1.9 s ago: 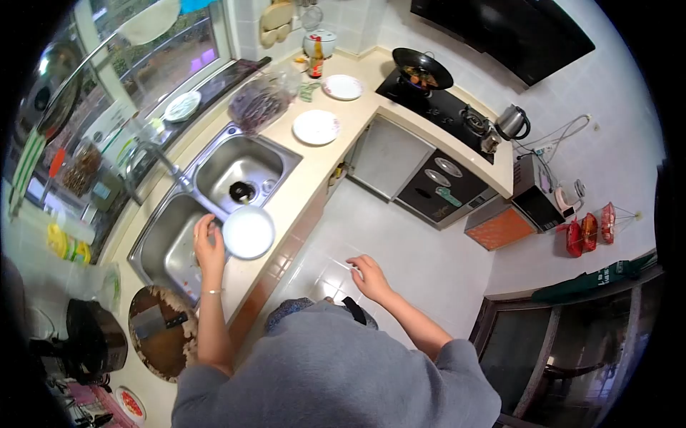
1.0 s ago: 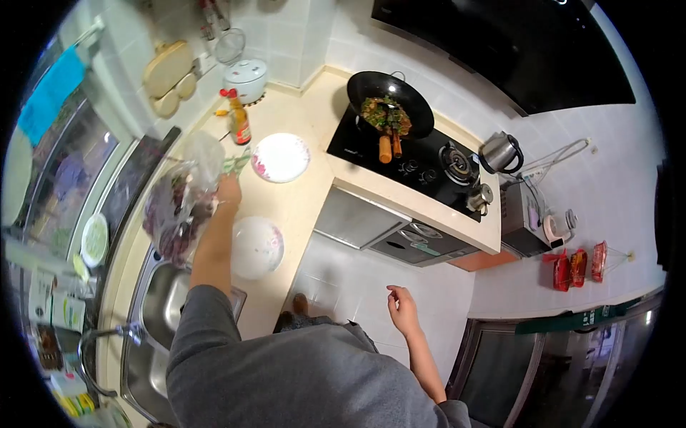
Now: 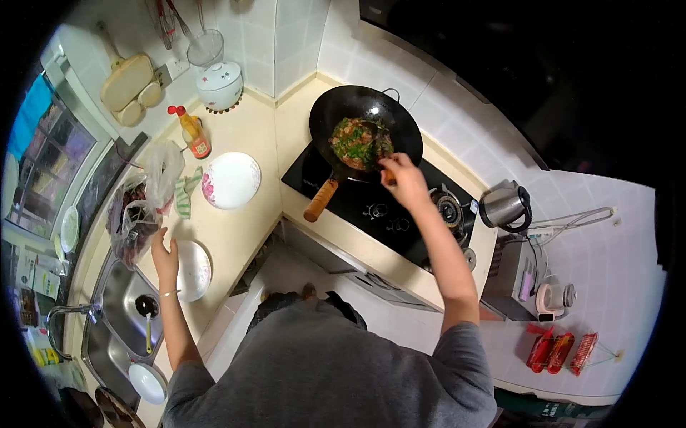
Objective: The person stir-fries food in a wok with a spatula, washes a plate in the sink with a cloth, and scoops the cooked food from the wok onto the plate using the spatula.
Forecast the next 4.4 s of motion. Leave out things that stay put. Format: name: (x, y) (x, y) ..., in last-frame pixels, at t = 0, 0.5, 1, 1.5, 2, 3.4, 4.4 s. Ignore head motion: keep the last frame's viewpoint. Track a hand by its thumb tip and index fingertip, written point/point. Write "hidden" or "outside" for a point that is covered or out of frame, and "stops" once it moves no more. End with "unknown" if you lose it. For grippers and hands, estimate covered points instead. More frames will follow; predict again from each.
metal spatula with wooden handle: (383, 156) (388, 155) (368, 168) (397, 155) (430, 139) (346, 98) (411, 138)
left hand: (172, 240)/(164, 229) (192, 224)/(189, 212) (198, 222)/(196, 209) (194, 222)/(193, 210) (182, 237)/(179, 228) (182, 234)/(179, 223) (192, 230)/(188, 219)
right hand: (386, 175)/(385, 162) (393, 167)/(393, 157) (371, 198)/(366, 185) (406, 159)/(403, 150) (456, 127)/(453, 131) (346, 72)/(357, 83) (432, 137)/(428, 137)

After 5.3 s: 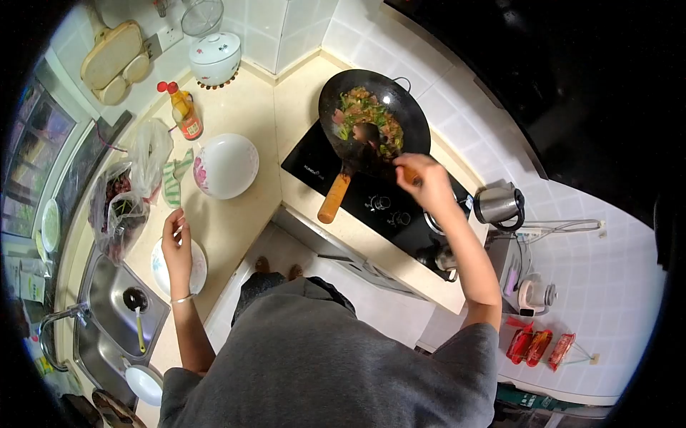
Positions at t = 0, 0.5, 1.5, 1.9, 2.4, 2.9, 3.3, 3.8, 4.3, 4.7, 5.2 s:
metal spatula with wooden handle: (388, 155) (381, 146) (442, 144) (431, 138) (387, 171) (392, 170) (363, 105) (448, 135) (435, 113) (429, 113) (390, 145)
left hand: (185, 225)/(181, 211) (189, 229)/(185, 217) (195, 226)/(191, 212) (190, 234)/(185, 222) (191, 227)/(186, 215) (189, 227)/(185, 215) (183, 237)/(178, 225) (181, 234)/(177, 222) (194, 228)/(190, 216) (192, 232)/(187, 221) (199, 228)/(195, 218)
right hand: (402, 173)/(401, 164) (401, 187)/(388, 173) (464, 148)/(460, 145) (459, 137)/(452, 137) (400, 207)/(398, 198) (405, 191)/(401, 180) (386, 82)/(394, 88) (469, 100)/(472, 110) (453, 95)/(455, 104) (458, 108)/(454, 109) (422, 178)/(405, 166)

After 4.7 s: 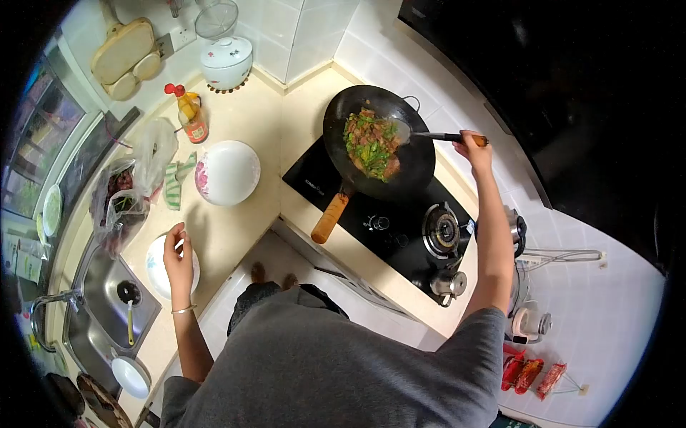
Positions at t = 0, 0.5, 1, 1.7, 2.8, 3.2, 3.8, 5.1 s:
metal spatula with wooden handle: (435, 136) (390, 167) (399, 181) (446, 151) (403, 130) (412, 132) (404, 142) (393, 186)
left hand: (186, 238)/(182, 226) (193, 234)/(191, 223) (192, 234)/(188, 223) (182, 239)/(178, 226) (180, 238)/(177, 226) (186, 232)/(184, 221) (170, 243)/(168, 235) (150, 240)/(146, 226)
right hand: (465, 132)/(461, 132) (420, 204)/(404, 190) (417, 200)/(413, 189) (470, 135)/(469, 136) (411, 142)/(409, 135) (427, 144)/(424, 138) (414, 134)/(414, 132) (385, 209)/(383, 197)

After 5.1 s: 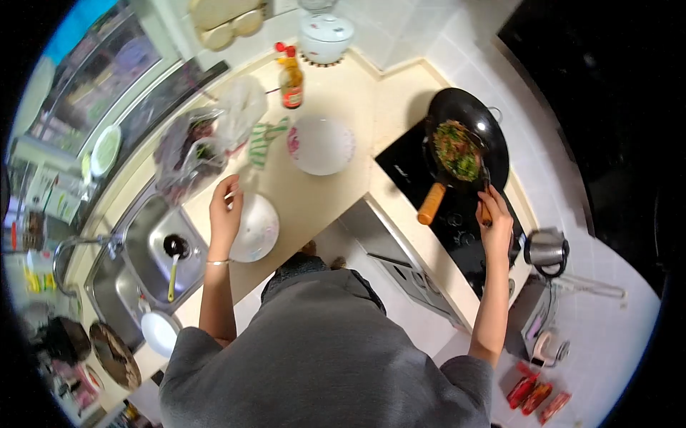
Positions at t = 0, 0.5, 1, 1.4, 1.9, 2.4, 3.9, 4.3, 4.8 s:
metal spatula with wooden handle: (486, 186) (455, 191) stops
white plate with pale blue flowers: (250, 227) (250, 227) (250, 227) (250, 227) (250, 227) (220, 240) (105, 295) (108, 301) (112, 290)
green striped cloth: (264, 141) (264, 141) (258, 143) (274, 248) (288, 238) (251, 229) (159, 270) stops
left hand: (239, 193)/(236, 178) (261, 158)/(259, 144) (255, 143)/(249, 146) (269, 248)/(272, 242) (249, 272)/(240, 265) (200, 257)/(193, 248) (111, 309)/(112, 303) (113, 314)/(112, 308) (114, 306)/(116, 299)
right hand: (482, 204)/(483, 194) (446, 234)/(463, 212) (385, 265)/(387, 253) (291, 258)/(283, 234) (297, 229)/(297, 229) (257, 232)/(255, 216) (122, 262)/(115, 254) (121, 256)/(116, 253) (121, 256)/(115, 254)

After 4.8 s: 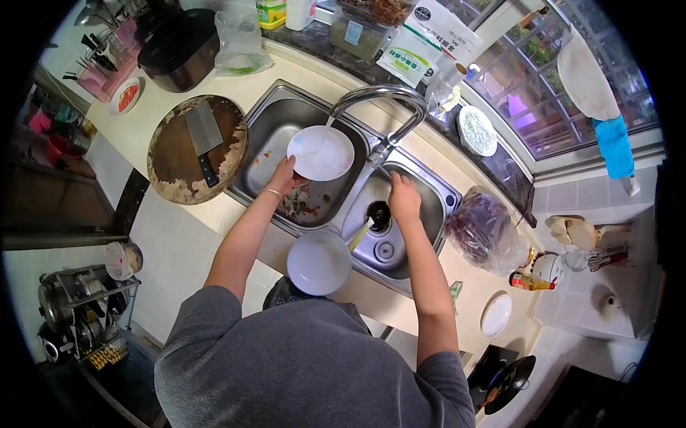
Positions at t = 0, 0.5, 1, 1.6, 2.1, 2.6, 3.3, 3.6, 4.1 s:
white plate with pale blue flowers: (320, 153) (290, 158) (292, 169) (300, 173) (287, 167) (293, 149) (315, 148) (315, 145) (301, 161)
green striped cloth: (456, 293) (456, 293) (455, 304) (375, 210) (352, 221) (446, 291) (450, 297) stops
left hand: (293, 155)/(299, 153) (280, 158)/(280, 142) (275, 164)/(287, 143) (267, 155)/(272, 152) (248, 156)/(257, 154) (261, 148)/(273, 149) (281, 146)/(293, 145) (279, 144)/(292, 142) (286, 149)/(283, 146)
right hand: (398, 187)/(393, 174) (411, 200)/(415, 190) (442, 312)/(450, 302) (370, 202)/(367, 188) (360, 217)/(359, 196) (433, 302)/(443, 289) (387, 188)/(392, 173) (393, 192)/(396, 175) (401, 178)/(400, 171)

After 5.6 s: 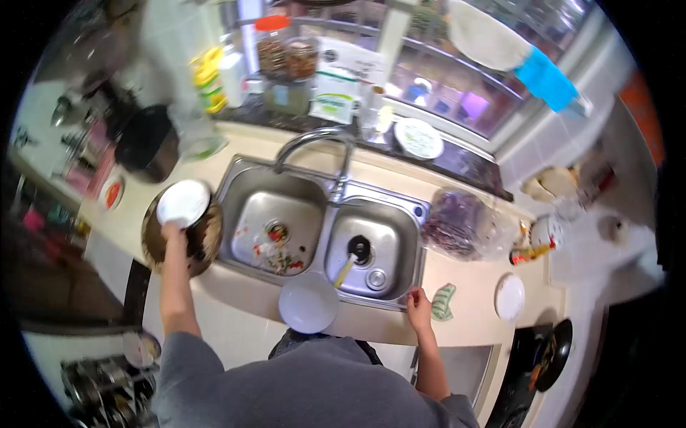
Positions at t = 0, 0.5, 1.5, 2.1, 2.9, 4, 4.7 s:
metal spatula with wooden handle: (538, 373) (538, 373) (538, 373) (538, 373) (546, 375) (559, 378) (556, 379)
green striped cloth: (443, 302) (448, 293) (447, 303) (456, 308) (471, 297) (466, 286) (465, 286)
left hand: (173, 218)/(172, 213) (164, 219)/(166, 225) (423, 296)/(433, 286) (437, 305)/(442, 303) (454, 289)/(458, 286) (447, 286)/(452, 278) (446, 287)/(453, 277)
right hand: (411, 295)/(412, 290) (441, 305)/(446, 297) (448, 314)/(455, 308) (477, 412)/(480, 409) (533, 392)/(542, 385) (561, 388)/(562, 385) (558, 390)/(562, 384)

